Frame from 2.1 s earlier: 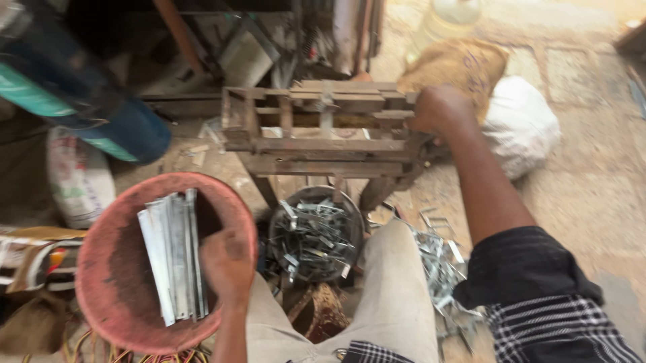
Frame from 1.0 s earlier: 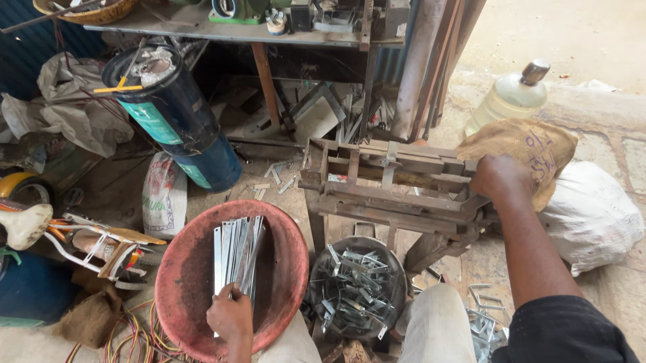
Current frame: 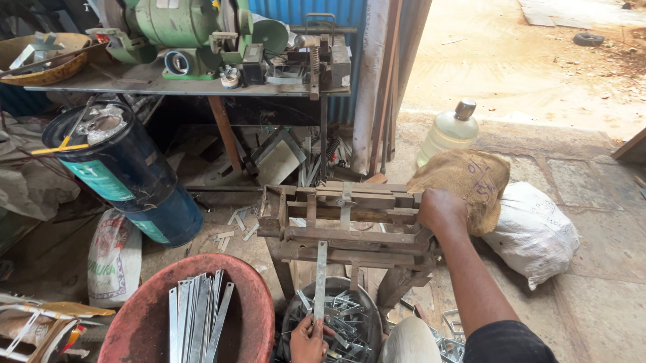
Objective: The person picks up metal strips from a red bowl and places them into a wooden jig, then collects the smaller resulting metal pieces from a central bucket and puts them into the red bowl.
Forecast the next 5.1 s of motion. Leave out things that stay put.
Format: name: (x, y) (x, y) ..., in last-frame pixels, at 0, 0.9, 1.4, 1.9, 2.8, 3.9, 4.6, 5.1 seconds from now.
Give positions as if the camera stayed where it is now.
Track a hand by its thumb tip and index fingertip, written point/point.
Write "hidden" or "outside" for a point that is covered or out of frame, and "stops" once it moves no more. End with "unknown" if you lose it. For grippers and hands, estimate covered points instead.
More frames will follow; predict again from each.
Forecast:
metal bending jig lever: (425, 228) (427, 231) (425, 261) (430, 228) (428, 226) (446, 229) (429, 221) (427, 224)
galvanized metal strip: (320, 284) (324, 250) (321, 265) (320, 253) (324, 241) (324, 227) (327, 229) (344, 323)
left hand: (319, 321)/(325, 318) (323, 266)/(328, 265) (302, 271)/(306, 261) (321, 262)/(314, 256) (317, 259)/(324, 269) (319, 251)/(320, 261) (327, 245)/(327, 249) (348, 341)/(343, 337)
right hand: (428, 212)/(430, 208) (430, 220)/(433, 216) (420, 277)/(427, 262) (435, 213)/(438, 218) (433, 212)/(435, 207) (427, 240)/(438, 241) (431, 214)/(436, 220) (433, 210)/(436, 211)

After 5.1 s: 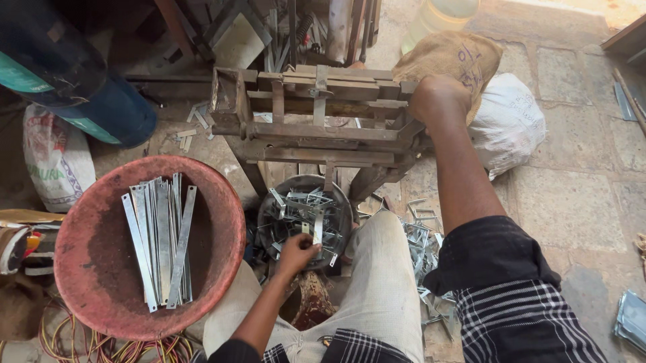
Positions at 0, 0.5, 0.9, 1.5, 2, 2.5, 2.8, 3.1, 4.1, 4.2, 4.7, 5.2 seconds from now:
galvanized metal strip: hidden hidden hidden (170, 240) (282, 192) (291, 166) (293, 147) (292, 154) (292, 163) (287, 170) (278, 190) (292, 200)
left hand: (321, 245)/(316, 241) (329, 238)/(315, 230) (249, 231)/(244, 226) (176, 265)/(172, 262) (280, 224)/(288, 224) (291, 190)/(298, 193) (292, 168)/(300, 172) (291, 168)/(299, 172) (306, 170)/(296, 170) (296, 176)/(289, 179) (289, 209)/(295, 210) (294, 219)/(303, 220)
right hand: (424, 108)/(427, 109) (421, 112)/(426, 110) (416, 108)/(423, 100) (421, 108)/(426, 102) (424, 106)/(426, 102) (423, 104)/(424, 101) (425, 107)/(427, 107) (419, 136)/(423, 140) (423, 105)/(424, 98) (424, 102)/(423, 100) stops

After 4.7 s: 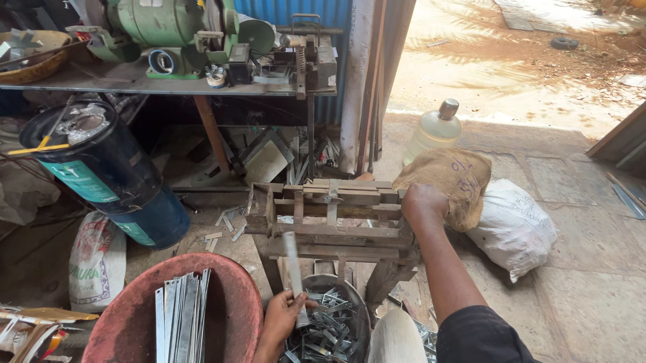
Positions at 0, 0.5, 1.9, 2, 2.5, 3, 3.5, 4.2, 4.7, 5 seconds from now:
metal bending jig lever: (408, 225) (407, 225) (406, 257) (406, 261) (406, 258) (408, 223) (408, 220) (406, 221) (403, 218) (409, 222)
galvanized metal strip: (295, 277) (306, 288) (308, 236) (307, 245) (307, 244) (306, 221) (320, 295) (331, 341) hidden hidden
left hand: (304, 295)/(309, 297) (308, 307)/(317, 309) (299, 250)/(308, 261) (295, 257)/(303, 263) (289, 243)/(297, 245) (306, 237)/(310, 237) (321, 318)/(322, 319) (345, 351)/(324, 331) (218, 320)/(201, 317) (197, 358)/(180, 356)
right hand: (416, 201)/(417, 201) (414, 200)/(415, 199) (402, 269)/(413, 254) (400, 279)/(413, 260) (401, 273)/(412, 259) (408, 215)/(414, 219) (414, 209)/(418, 201) stops

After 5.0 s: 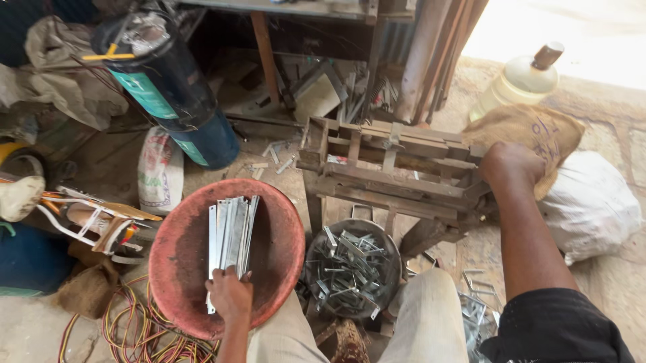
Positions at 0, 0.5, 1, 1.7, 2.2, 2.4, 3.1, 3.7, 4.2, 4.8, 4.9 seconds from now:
metal bending jig lever: (481, 185) (482, 187) (484, 190) (481, 191) (477, 189) (474, 189) (477, 188) (467, 224) (480, 197) (480, 190) (479, 192)
galvanized metal strip: hidden hidden hidden (237, 249) (288, 234) (333, 242) (355, 196) (352, 214) (361, 183) (335, 216) (356, 235)
left hand: (246, 276)/(231, 271) (257, 259)/(206, 250) (240, 257)/(221, 257) (242, 259)/(235, 255) (293, 247)/(291, 234) (332, 254)/(331, 237) (355, 205)/(362, 210) (344, 205)/(348, 207) (356, 205)/(362, 189) (339, 240)/(344, 242) (350, 246)/(357, 253)
right hand: (494, 164)/(498, 159) (494, 167)/(501, 160) (499, 166)/(506, 171) (495, 165)/(500, 161) (494, 165)/(497, 164) (491, 160)/(491, 160) (494, 163)/(493, 165) (458, 239)/(476, 230) (483, 186)/(492, 183) (497, 166)/(497, 164) (497, 164)/(497, 166)

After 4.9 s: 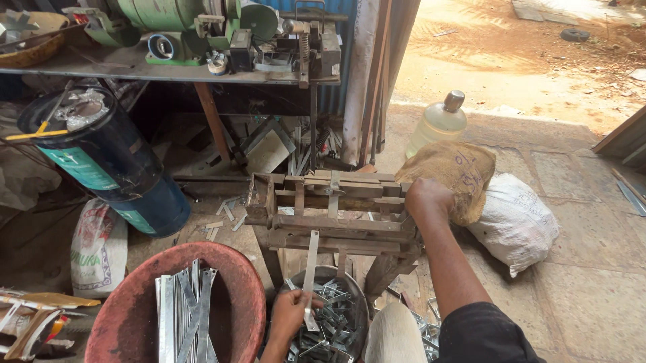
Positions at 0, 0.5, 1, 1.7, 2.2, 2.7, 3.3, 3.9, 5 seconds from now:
metal bending jig lever: (410, 220) (410, 220) (411, 219) (425, 220) (409, 251) (409, 217) (410, 213) (409, 215) (409, 219)
galvanized metal strip: (311, 279) (305, 280) (311, 231) (309, 219) (308, 230) (303, 263) (343, 305) hidden hidden
left hand: (306, 291)/(314, 297) (308, 297)/(316, 299) (311, 248)/(315, 256) (308, 241)/(312, 246) (289, 240)/(299, 240) (303, 282)/(307, 291) (348, 317)/(343, 316) (259, 313)/(255, 309) (297, 300)/(301, 293)
right hand: (418, 195)/(420, 196) (419, 194)/(420, 195) (419, 195)/(420, 197) (412, 225)/(420, 232) (407, 252)/(419, 250) (416, 195)/(417, 191) stops

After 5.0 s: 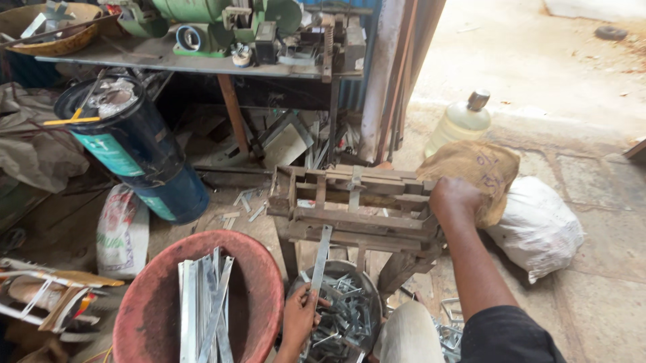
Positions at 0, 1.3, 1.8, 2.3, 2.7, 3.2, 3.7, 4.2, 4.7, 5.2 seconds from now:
metal bending jig lever: (432, 219) (430, 254) (430, 218) (430, 217) (432, 216) (433, 217) (442, 214) (429, 245) (434, 214) (432, 213)
galvanized metal strip: (319, 268) (327, 255) (327, 219) (320, 270) (326, 252) (332, 221) (331, 215) (332, 216) (330, 263) (351, 289)
left hand: (314, 293)/(318, 286) (305, 249)/(311, 248) (334, 240)/(326, 232) (320, 285)/(328, 288) (326, 261)/(329, 272) (333, 237)/(334, 250) (330, 233)/(334, 247) (319, 232)/(321, 231) (329, 285)/(329, 287) (358, 306)/(351, 303)
right hand: (444, 193)/(444, 193) (422, 271)/(438, 258) (437, 201)/(441, 195) (440, 194)/(442, 193) (443, 194)/(443, 194) (443, 195)/(444, 195) (432, 217)/(442, 222) (426, 257)/(437, 244) (442, 197)/(446, 191) (442, 195)/(446, 191)

